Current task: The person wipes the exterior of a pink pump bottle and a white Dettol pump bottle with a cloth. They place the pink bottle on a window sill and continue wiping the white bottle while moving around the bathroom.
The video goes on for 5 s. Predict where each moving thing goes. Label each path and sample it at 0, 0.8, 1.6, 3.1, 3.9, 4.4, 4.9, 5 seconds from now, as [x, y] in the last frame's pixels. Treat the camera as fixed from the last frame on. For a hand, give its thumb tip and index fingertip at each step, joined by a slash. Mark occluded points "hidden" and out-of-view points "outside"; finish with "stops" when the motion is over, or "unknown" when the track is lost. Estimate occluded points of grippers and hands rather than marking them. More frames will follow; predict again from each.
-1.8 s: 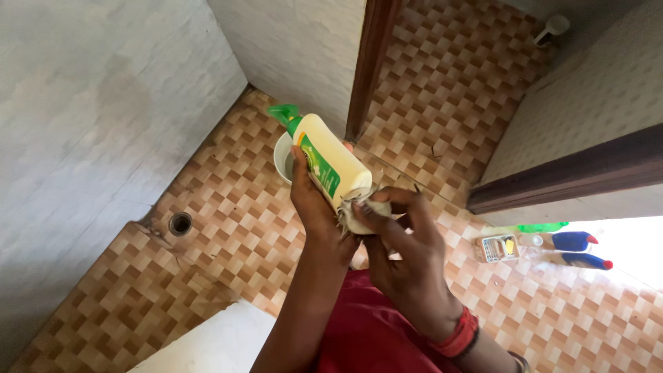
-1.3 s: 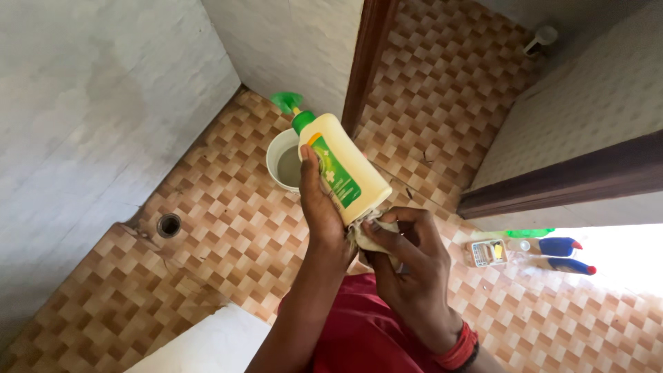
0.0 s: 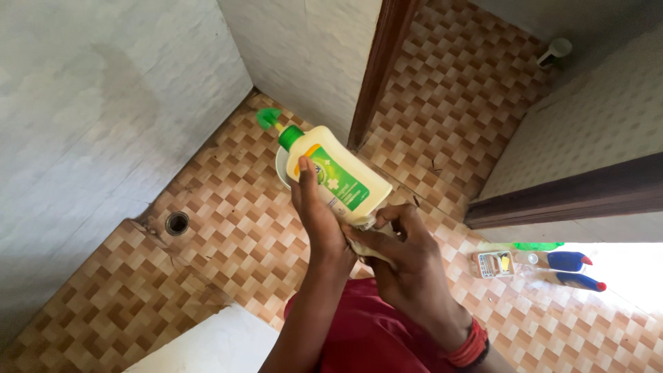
white Dettol pump bottle with green pump: [334, 174] [333, 173] [355, 182] [369, 186] [371, 183] [391, 191] [413, 196] [411, 195]
dirty beige cloth: [368, 238] [407, 214] [404, 223] [487, 160] [384, 187] [440, 178] [449, 179] [450, 183]
left hand: [300, 161]/[312, 144] [298, 162]/[322, 146] [345, 173]/[365, 143] [371, 183]/[386, 131] [340, 173]/[377, 179] [388, 185]/[407, 171] [436, 234]/[434, 190] [438, 225]/[419, 164]
right hand: [373, 251]/[352, 228] [415, 231]/[402, 209] [407, 237]/[392, 214] [484, 164]/[485, 167] [384, 186]/[382, 165] [443, 166]/[440, 159] [426, 178]/[429, 157] [426, 176]/[433, 169]

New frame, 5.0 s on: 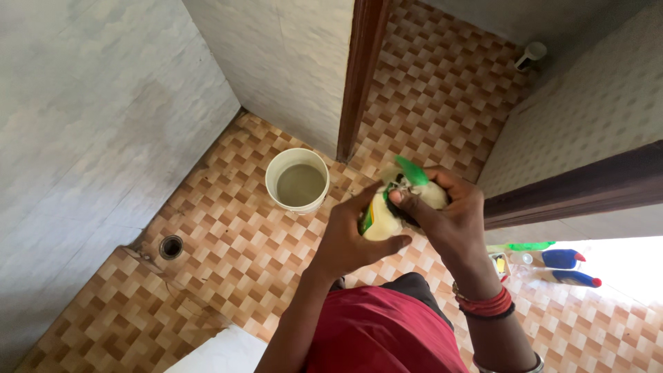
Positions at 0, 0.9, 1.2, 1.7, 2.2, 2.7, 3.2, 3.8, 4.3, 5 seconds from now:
white Dettol pump bottle with green pump: [383, 212] [368, 217] [368, 214] [383, 231] [381, 228] [358, 227] [334, 214] [369, 201] [484, 191] [584, 201]
dirty beige cloth: [418, 199] [433, 206] [467, 199] [458, 229] [457, 231] [443, 230] [375, 258] [424, 249] [558, 250] outside
left hand: [409, 241]/[390, 181] [353, 222]/[377, 182] [365, 220]/[372, 180] [385, 252]/[397, 198] [390, 252]/[394, 195] [348, 229]/[368, 176] [298, 193]/[346, 167] [325, 179]/[376, 170] [452, 162]/[495, 154] [602, 185]/[557, 167]
right hand: [395, 194]/[402, 185] [435, 195]/[442, 193] [495, 186]/[480, 176] [460, 216]/[473, 212] [473, 221]/[452, 200] [459, 219]/[451, 192] [360, 272]/[360, 252] [412, 245]/[428, 226] [547, 241]/[567, 230] [661, 243]/outside

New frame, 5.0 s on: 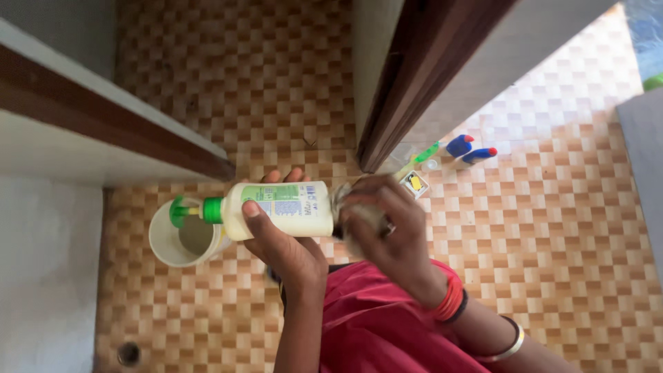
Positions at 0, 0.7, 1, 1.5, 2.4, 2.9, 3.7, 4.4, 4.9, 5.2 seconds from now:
white Dettol pump bottle with green pump: [271, 210] [205, 111] [309, 107] [429, 180] [524, 289] [499, 292] [496, 289] [501, 278] [505, 243] [526, 251]
dirty beige cloth: [360, 220] [278, 112] [373, 149] [469, 243] [538, 367] outside [506, 369] [465, 311] [527, 333] [553, 327]
left hand: [247, 207]/[248, 179] [150, 95]/[206, 69] [285, 80]/[334, 63] [432, 133]/[476, 149] [545, 224]/[580, 285] [518, 224]/[558, 292] [516, 227]/[554, 293] [507, 225]/[536, 277] [512, 178]/[550, 235] [537, 195]/[559, 244]
right hand: [348, 216]/[350, 201] [276, 136]/[279, 104] [357, 164]/[376, 138] [474, 250]/[501, 236] outside outside [480, 350]/[526, 352] [437, 311]/[497, 303] [510, 341]/[543, 314] [531, 330]/[573, 310]

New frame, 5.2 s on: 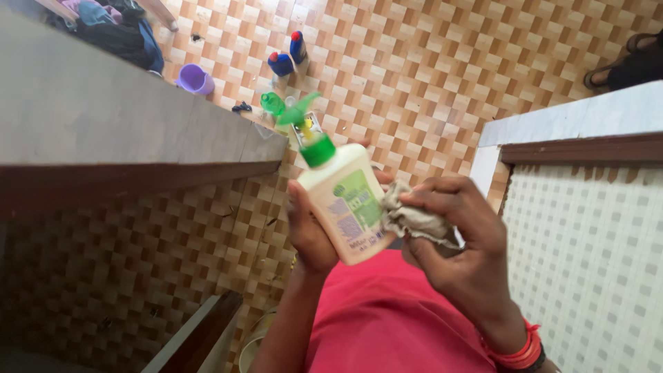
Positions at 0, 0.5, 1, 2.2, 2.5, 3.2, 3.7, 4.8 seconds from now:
white Dettol pump bottle with green pump: [343, 199] [325, 140] [250, 133] [412, 23] [349, 65] [338, 46] [393, 116] outside
dirty beige cloth: [418, 221] [401, 150] [315, 154] [498, 4] [430, 60] [422, 9] [469, 38] [337, 347]
left hand: [281, 182]/[357, 143] [263, 124]/[339, 95] [193, 101]/[285, 107] [364, 23]/outside [302, 65]/[353, 21] [273, 63]/outside [349, 170]/[347, 86] outside/[298, 368]
right hand: [416, 236]/[409, 197] [376, 143]/[380, 129] [292, 152]/[303, 136] [475, 13]/outside [403, 62]/[406, 43] [400, 39]/[401, 3] [463, 85]/[440, 49] [325, 356]/[301, 339]

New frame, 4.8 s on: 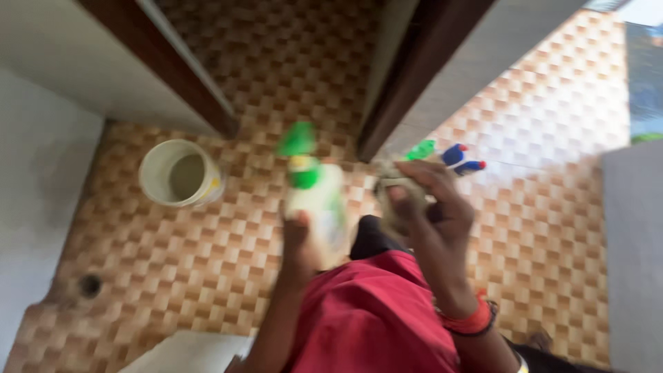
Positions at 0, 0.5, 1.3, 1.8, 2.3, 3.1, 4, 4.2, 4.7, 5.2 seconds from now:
white Dettol pump bottle with green pump: [316, 207] [267, 205] [248, 227] [134, 368] outside [30, 156] [105, 59] [176, 17] outside outside
dirty beige cloth: [399, 199] [367, 198] [367, 223] [301, 301] [149, 309] [46, 151] [125, 84] [191, 42] outside outside
left hand: [301, 226]/[322, 177] [223, 202]/[270, 165] [206, 221]/[240, 182] outside/[102, 326] outside [48, 163]/[34, 139] [97, 70]/[108, 34] [169, 22]/[176, 2] outside outside
right hand: [397, 188]/[398, 169] [359, 197]/[361, 175] [362, 217]/[363, 200] [294, 301]/[287, 285] [134, 301]/[133, 288] [20, 197]/[27, 128] [89, 73]/[123, 54] [159, 29]/[190, 19] outside outside

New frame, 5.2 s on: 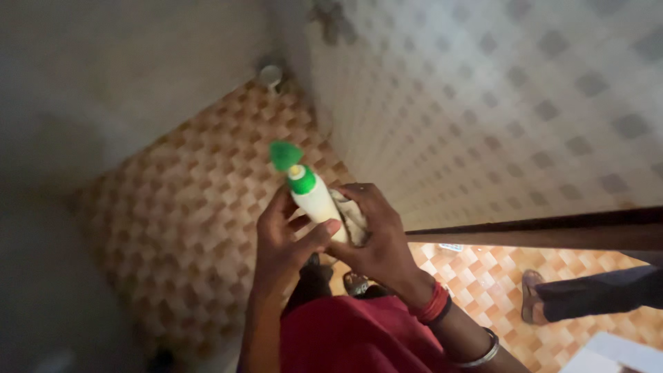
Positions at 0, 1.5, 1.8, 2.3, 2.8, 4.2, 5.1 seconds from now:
white Dettol pump bottle with green pump: [316, 203] [303, 138] [309, 146] [345, 166] [441, 219] outside outside
dirty beige cloth: [350, 217] [359, 147] [358, 153] [383, 180] [481, 240] outside outside
left hand: [332, 227]/[314, 184] [311, 152]/[306, 116] [318, 162]/[314, 121] [348, 184]/[358, 144] [439, 222]/[458, 191] outside outside
right hand: [323, 241]/[336, 190] [344, 153]/[354, 125] [341, 160]/[354, 130] [392, 184]/[388, 155] [479, 239]/[495, 214] outside outside

